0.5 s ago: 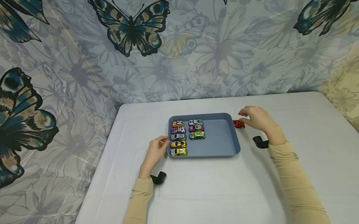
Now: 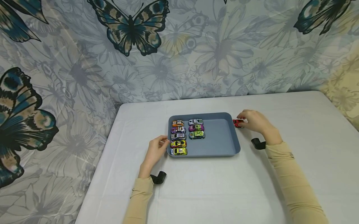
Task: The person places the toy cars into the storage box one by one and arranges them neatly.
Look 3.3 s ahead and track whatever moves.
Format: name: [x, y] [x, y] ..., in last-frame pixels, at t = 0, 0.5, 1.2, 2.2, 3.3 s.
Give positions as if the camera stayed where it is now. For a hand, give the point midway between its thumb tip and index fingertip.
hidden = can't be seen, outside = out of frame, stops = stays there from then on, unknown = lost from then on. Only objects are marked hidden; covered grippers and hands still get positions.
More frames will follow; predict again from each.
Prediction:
red toy car: [238, 123] [238, 123] [241, 119] [222, 126] hidden
right hand: [244, 122] [244, 123] [249, 120] [229, 127] unknown

